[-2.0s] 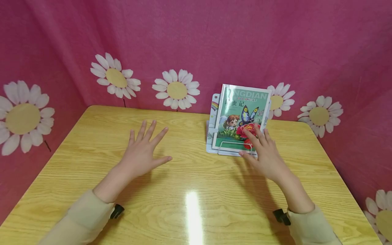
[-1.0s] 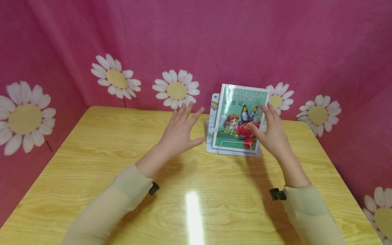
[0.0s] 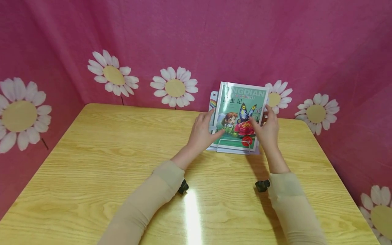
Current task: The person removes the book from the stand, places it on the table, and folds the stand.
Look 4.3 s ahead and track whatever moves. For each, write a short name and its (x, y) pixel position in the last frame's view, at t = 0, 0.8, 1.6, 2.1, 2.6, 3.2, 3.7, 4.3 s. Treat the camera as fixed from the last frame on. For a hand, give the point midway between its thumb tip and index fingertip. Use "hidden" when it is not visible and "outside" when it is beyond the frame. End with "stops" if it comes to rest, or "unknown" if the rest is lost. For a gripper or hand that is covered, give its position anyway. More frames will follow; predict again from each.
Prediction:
green illustrated children's book: (241, 117) (241, 117) (241, 117) (241, 117) (241, 114) (243, 107) (246, 99) (249, 89)
left hand: (221, 119) (220, 117) (218, 116) (217, 116) (217, 113) (218, 107) (219, 101) (220, 91)
right hand: (259, 112) (259, 113) (259, 119) (260, 119) (260, 117) (262, 112) (264, 105) (269, 94)

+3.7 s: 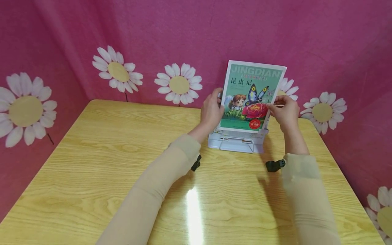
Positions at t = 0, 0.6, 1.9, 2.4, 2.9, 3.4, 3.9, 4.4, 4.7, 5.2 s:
green illustrated children's book: (251, 97) (255, 86) (223, 70) (202, 80) (180, 103) (169, 120) (159, 130) (154, 131) stops
left hand: (224, 98) (224, 88) (192, 70) (171, 79) (155, 100) (147, 115) (142, 124) (138, 127) stops
right hand: (269, 103) (274, 92) (250, 80) (233, 84) (211, 100) (198, 116) (187, 125) (181, 126) (181, 128) (180, 130)

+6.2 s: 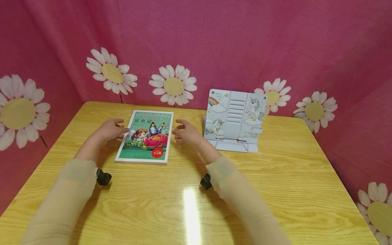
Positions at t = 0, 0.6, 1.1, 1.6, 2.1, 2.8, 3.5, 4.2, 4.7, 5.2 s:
left hand: (133, 125) (141, 119) (150, 119) (170, 120) (188, 119) (205, 123) (208, 119) stops
right hand: (177, 125) (190, 117) (211, 109) (233, 109) (250, 112) (259, 117) (262, 118) (262, 118) stops

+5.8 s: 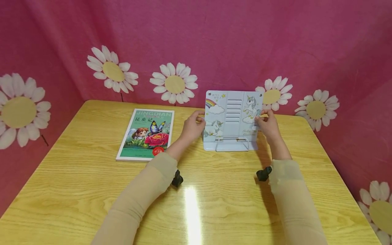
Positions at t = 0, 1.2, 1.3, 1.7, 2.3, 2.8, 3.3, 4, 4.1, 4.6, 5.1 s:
pale blue unicorn book stand: (232, 120) (229, 124) (228, 124) (227, 124) (224, 125) (223, 126) (221, 126) stops
left hand: (207, 117) (204, 125) (204, 126) (202, 129) (201, 131) (201, 134) (201, 137) (200, 133) (199, 132) (196, 118) (198, 114)
right hand: (258, 116) (253, 115) (252, 115) (250, 115) (248, 114) (245, 113) (242, 112) (239, 112) (239, 113) (233, 120) (226, 122)

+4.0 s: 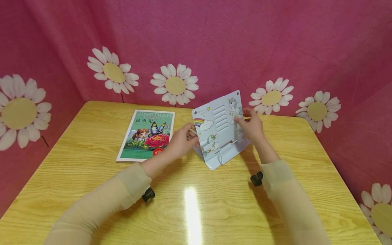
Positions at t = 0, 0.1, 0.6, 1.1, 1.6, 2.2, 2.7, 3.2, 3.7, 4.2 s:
left hand: (200, 135) (200, 133) (197, 119) (199, 115) (200, 115) (199, 117) (199, 119) (199, 121) (198, 123) (199, 125)
right hand: (240, 114) (240, 115) (234, 121) (226, 124) (224, 123) (223, 123) (222, 123) (221, 123) stops

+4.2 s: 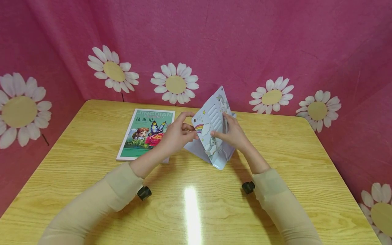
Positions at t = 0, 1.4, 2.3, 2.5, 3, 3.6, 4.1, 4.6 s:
left hand: (199, 124) (200, 130) (202, 134) (202, 135) (203, 135) (202, 131) (203, 130) (208, 128)
right hand: (219, 122) (215, 124) (213, 125) (213, 125) (213, 125) (213, 128) (213, 138) (215, 139)

